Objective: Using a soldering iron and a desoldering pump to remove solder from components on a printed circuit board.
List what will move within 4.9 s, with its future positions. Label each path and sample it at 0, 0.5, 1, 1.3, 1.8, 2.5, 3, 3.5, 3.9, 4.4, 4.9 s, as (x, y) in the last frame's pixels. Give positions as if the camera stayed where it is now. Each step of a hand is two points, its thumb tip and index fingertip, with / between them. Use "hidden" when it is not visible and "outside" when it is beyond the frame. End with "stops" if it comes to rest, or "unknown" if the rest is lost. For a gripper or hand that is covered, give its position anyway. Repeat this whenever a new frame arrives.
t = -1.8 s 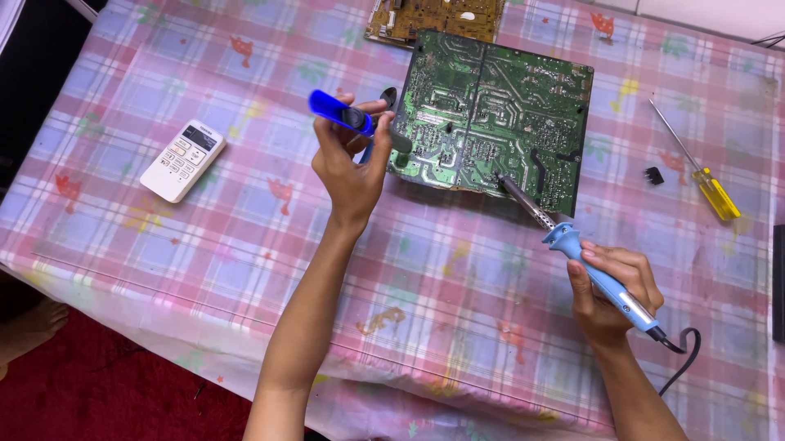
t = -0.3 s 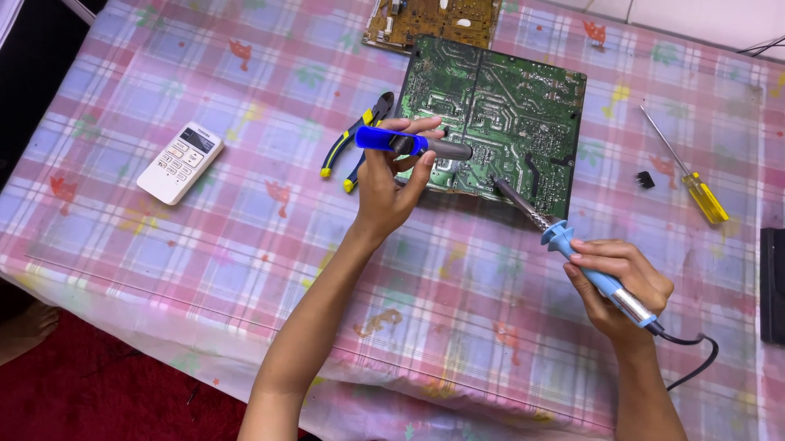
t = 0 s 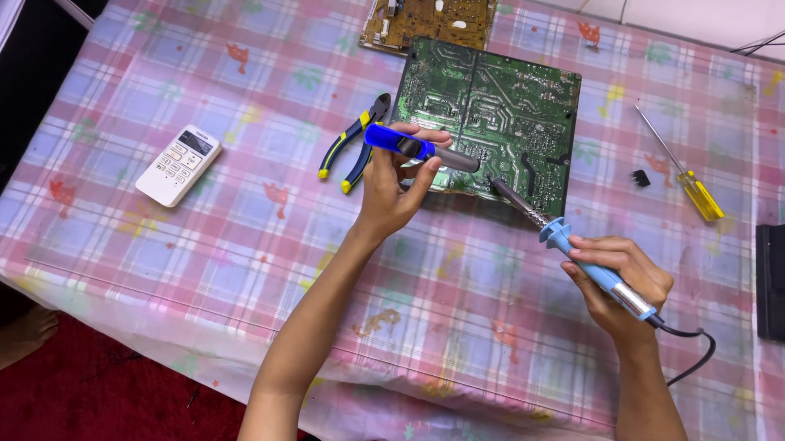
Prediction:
blue and silver desoldering pump: (423, 149) (428, 153) (435, 157) (443, 158) (461, 118) (326, 128) (321, 148) (327, 147) (315, 132) (318, 129) (328, 126)
light blue soldering iron: (569, 246) (578, 240) (574, 242) (595, 230) (619, 230) (592, 234) (590, 231) stops
left hand: (435, 160)/(419, 133) (442, 165)/(426, 140) (447, 169)/(434, 145) (456, 171)/(446, 148) (471, 129)/(473, 105) (306, 116)/(331, 110) (259, 145)/(327, 157) (324, 134)/(309, 142) (328, 120)/(313, 105) (337, 121)/(290, 87) (346, 127)/(325, 106)
right hand: (562, 260)/(576, 255) (577, 245)/(589, 242) (571, 255)/(580, 252) (602, 237)/(609, 229) (622, 239)/(630, 232) (599, 241)/(605, 235) (598, 238)/(602, 232) (600, 237)/(605, 228) (607, 228)/(611, 225) stops

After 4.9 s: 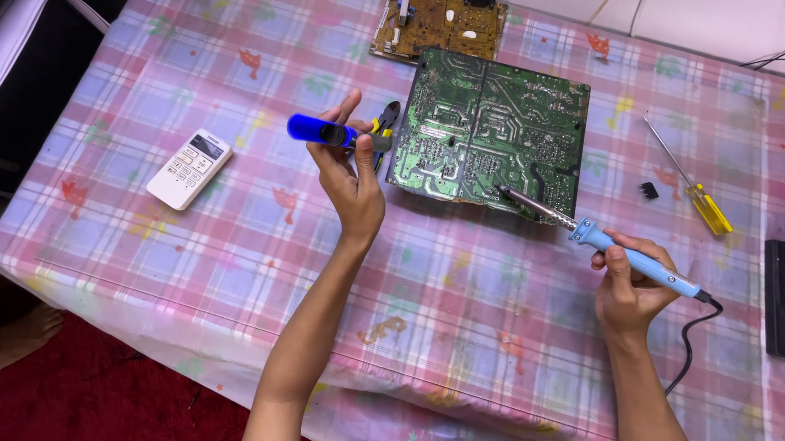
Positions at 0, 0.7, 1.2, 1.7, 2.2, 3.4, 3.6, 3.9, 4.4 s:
blue and silver desoldering pump: (342, 136) (419, 156) (419, 156) (418, 156) (409, 155) (407, 152) (403, 152) (400, 150) (415, 155)
light blue soldering iron: (599, 239) (601, 238) (604, 237) (605, 237) (602, 243) (604, 218) (599, 200) (593, 187) (585, 175)
left hand: (361, 137)/(340, 116) (432, 163)/(424, 144) (435, 163)/(422, 142) (434, 162)/(421, 142) (425, 158)/(410, 141) (423, 155)/(408, 139) (419, 154)/(404, 138) (417, 152)/(400, 137) (432, 160)/(424, 143)
right hand: (613, 245)/(616, 239) (616, 242)/(618, 239) (624, 242)/(627, 240) (624, 243)/(628, 240) (618, 249)/(622, 244) (612, 210)/(618, 216) (603, 188)/(614, 191) (593, 173)/(604, 178) (577, 172)/(590, 166)

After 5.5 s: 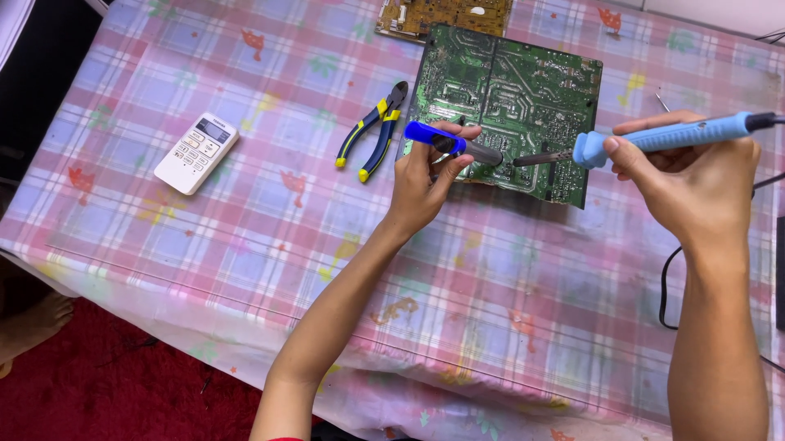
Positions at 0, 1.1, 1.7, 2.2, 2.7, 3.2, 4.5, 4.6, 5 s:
blue and silver desoldering pump: (455, 145) (494, 137) (443, 102) (370, 133) (379, 118) (365, 134) (398, 136) (390, 140) (373, 145)
light blue soldering iron: (611, 147) (694, 190) (670, 196) (627, 196) stops
left hand: (468, 157)/(459, 131) (511, 163)/(510, 134) (462, 103)/(450, 92) (369, 147)/(384, 149) (381, 107)/(381, 114) (342, 105)/(378, 136) (372, 98)/(391, 118) (326, 99)/(379, 136) (327, 103)/(359, 117)
right hand: (609, 137)/(620, 137) (725, 190)/(727, 198) (692, 192)/(695, 195) (646, 190)/(650, 195) stops

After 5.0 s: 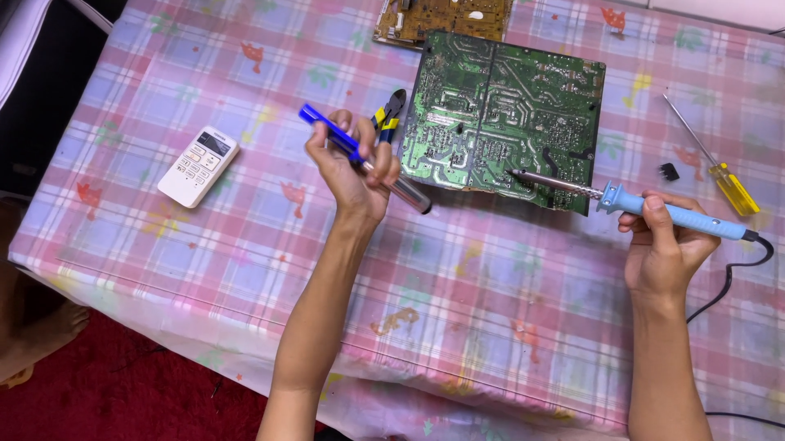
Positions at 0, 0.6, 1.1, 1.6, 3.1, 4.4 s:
blue and silver desoldering pump: (365, 159) (361, 162) (361, 136) (402, 121) (446, 146) (426, 134)
light blue soldering iron: (628, 202) (627, 202) (627, 202) (628, 203) (628, 208) (623, 185)
left hand: (319, 120)/(351, 132) (340, 129)/(343, 137) (331, 111)/(319, 123) (419, 144)/(393, 106) (459, 160)/(441, 130) (440, 147)/(416, 118)
right hand: (650, 197)/(649, 201) (648, 195)/(647, 200) (648, 196)/(649, 199) (649, 198)/(652, 205) (650, 207)/(655, 210) (635, 174)/(645, 183)

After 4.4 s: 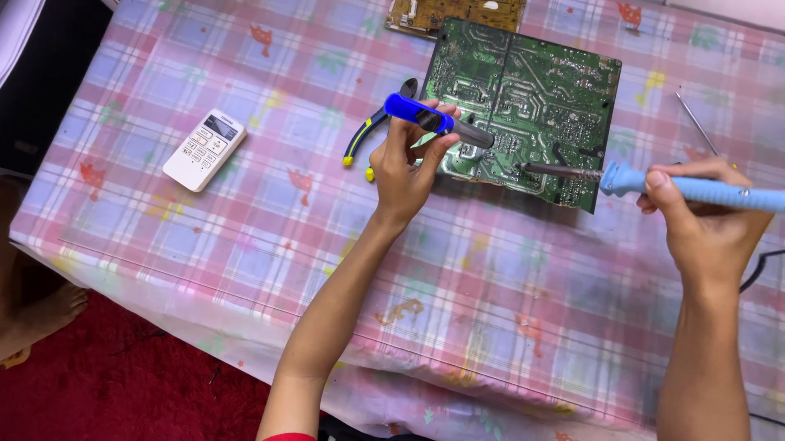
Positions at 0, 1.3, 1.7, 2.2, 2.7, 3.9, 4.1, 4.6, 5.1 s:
blue and silver desoldering pump: (442, 123) (389, 84) (393, 84) (393, 99) (464, 137) (550, 125) (540, 108) (351, 111) (358, 122)
light blue soldering iron: (637, 181) (612, 118) (597, 100) (590, 103) (637, 153) (683, 201) (684, 199) (647, 205) (635, 204)
left hand: (455, 136)/(432, 105) (405, 105)/(390, 75) (409, 108)/(395, 78) (406, 107)/(384, 92) (473, 153)/(459, 122) (548, 156)/(548, 126) (545, 145)/(525, 125) (375, 100)/(362, 83) (373, 109)/(352, 103)
right hand: (649, 170)/(660, 179) (603, 123)/(610, 109) (586, 110)/(588, 94) (572, 109)/(589, 93) (639, 135)/(649, 141) (708, 198)/(711, 205) (709, 195)/(710, 202) (671, 199)/(671, 207) (657, 200)/(658, 206)

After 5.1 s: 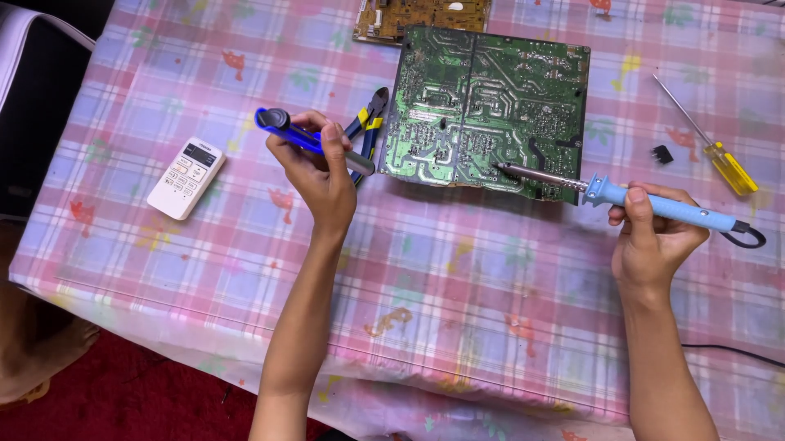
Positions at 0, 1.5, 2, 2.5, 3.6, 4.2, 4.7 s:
blue and silver desoldering pump: (315, 142) (322, 146) (298, 135) (307, 127) (357, 136) (348, 135) (350, 134)
left hand: (328, 128)/(308, 124) (312, 130)/(312, 136) (311, 124)/(295, 115) (323, 127)/(295, 100) (372, 133)/(353, 121) stops

